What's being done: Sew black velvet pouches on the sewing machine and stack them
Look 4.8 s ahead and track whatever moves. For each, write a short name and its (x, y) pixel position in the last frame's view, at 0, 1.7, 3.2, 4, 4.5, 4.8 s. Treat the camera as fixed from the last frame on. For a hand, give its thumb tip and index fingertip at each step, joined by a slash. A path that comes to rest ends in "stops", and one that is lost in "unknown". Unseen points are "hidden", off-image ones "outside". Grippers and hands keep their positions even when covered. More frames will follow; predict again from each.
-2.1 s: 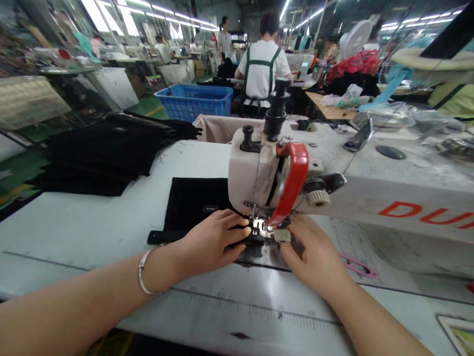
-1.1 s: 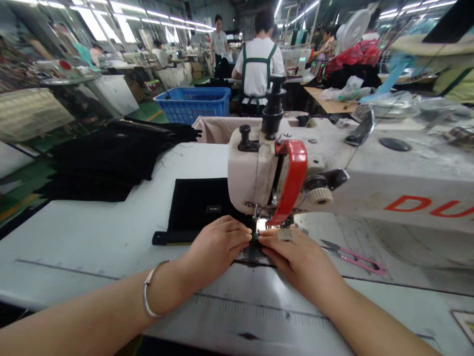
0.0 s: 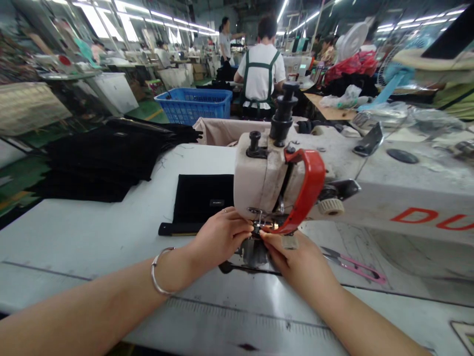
black velvet zipper pouch: (210, 205) (111, 144) stops
black velvet zipper pouch: hidden hidden (157, 243) (143, 313) hidden hidden
left hand: (251, 231)/(255, 234) outside (184, 291)/(197, 246) (177, 288)/(186, 280) outside/(139, 329) unknown

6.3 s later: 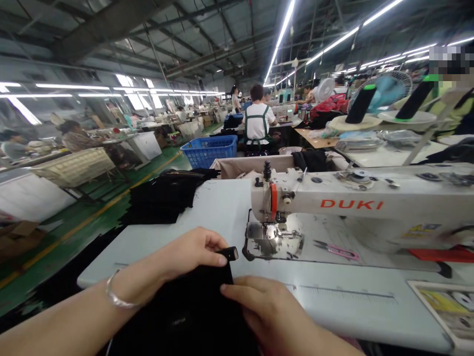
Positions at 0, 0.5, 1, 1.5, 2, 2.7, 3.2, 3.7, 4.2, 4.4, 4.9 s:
black velvet zipper pouch: (189, 311) (229, 254) (230, 251) (232, 252) (231, 251) (233, 249) (235, 249) stops
right hand: (243, 301)/(222, 294) (267, 248)/(259, 245) (270, 250)/(261, 245) (271, 252)/(263, 248) (271, 252)/(264, 249) (276, 257)/(263, 248) (277, 247)/(282, 247) (277, 287)/(273, 293) (272, 293)/(270, 297) stops

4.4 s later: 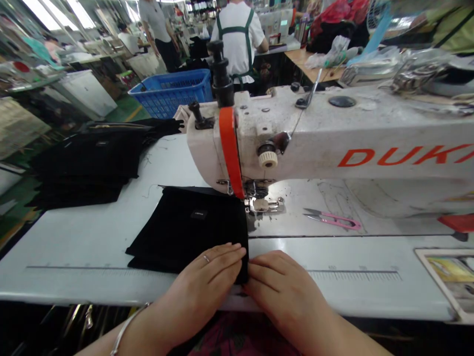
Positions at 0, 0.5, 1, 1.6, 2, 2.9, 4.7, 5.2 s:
black velvet zipper pouch: (196, 232) (195, 232) (196, 231) (194, 231) (193, 222) (195, 198) (196, 177) (190, 182)
left hand: (227, 277)/(246, 267) (228, 275)/(245, 266) (230, 287)/(247, 284) (230, 285)/(242, 289) (230, 275)/(242, 277) (232, 226)/(241, 228) (235, 201)/(242, 203) (232, 196)/(238, 196)
right hand: (249, 286)/(244, 290) (249, 291)/(241, 290) (256, 300)/(249, 301) (258, 297)/(242, 286) (254, 288)/(239, 278) (267, 211)/(266, 213) (252, 225)/(243, 221) (252, 226)/(242, 222)

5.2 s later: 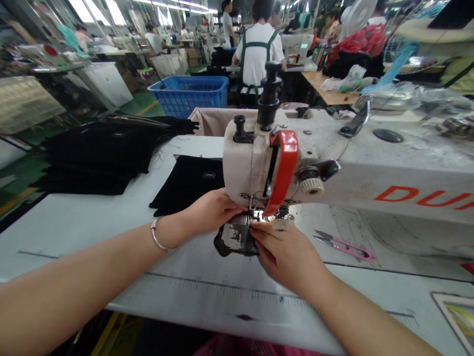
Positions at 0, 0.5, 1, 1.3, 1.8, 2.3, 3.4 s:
black velvet zipper pouch: (201, 185) (189, 210) (201, 277) (205, 279) (199, 282) (199, 303) (203, 290)
left hand: (242, 205)/(247, 206) (234, 211)/(244, 209) (237, 232)/(245, 214) (233, 239)/(251, 230) outside/(257, 301) outside outside
right hand: (260, 240)/(250, 235) (261, 243)/(249, 237) (259, 245)/(248, 234) (259, 250)/(247, 243) (268, 333)/(265, 350) outside outside

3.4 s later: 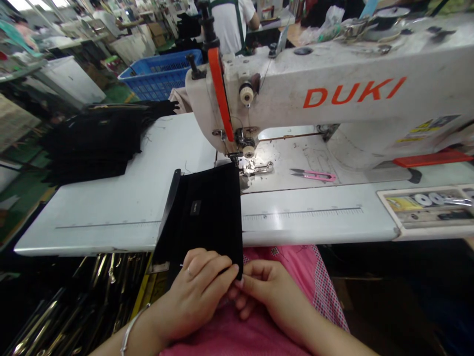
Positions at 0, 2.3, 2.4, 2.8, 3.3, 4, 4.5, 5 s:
black velvet zipper pouch: (204, 220) (204, 195) (203, 191) (203, 174) (204, 161) (205, 145) (203, 142) (187, 162)
left hand: (223, 279)/(237, 271) (227, 247)/(239, 242) (224, 240)/(239, 238) (225, 215)/(239, 213) (229, 198)/(240, 195) (233, 174)/(238, 171) (230, 169)/(237, 167) (222, 174)/(231, 174)

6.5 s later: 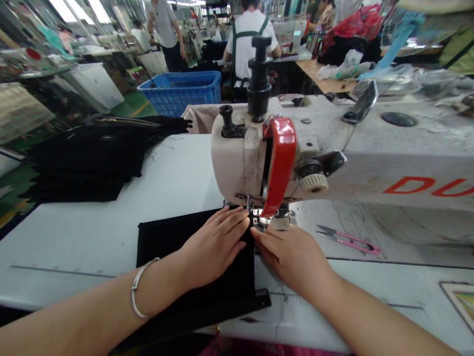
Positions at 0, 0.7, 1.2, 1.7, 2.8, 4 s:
black velvet zipper pouch: (196, 269) (198, 269) (197, 260) (202, 217) (207, 187) (205, 194)
left hand: (244, 243)/(252, 224) (238, 326)/(256, 290) (245, 312)/(259, 283) (240, 263)/(251, 247) (237, 224)/(241, 223) (247, 217)/(250, 219)
right hand: (261, 243)/(253, 236) (267, 299)/(270, 318) (258, 301)/(249, 280) (259, 258)/(246, 243) (268, 226)/(272, 230) (265, 224)/(257, 221)

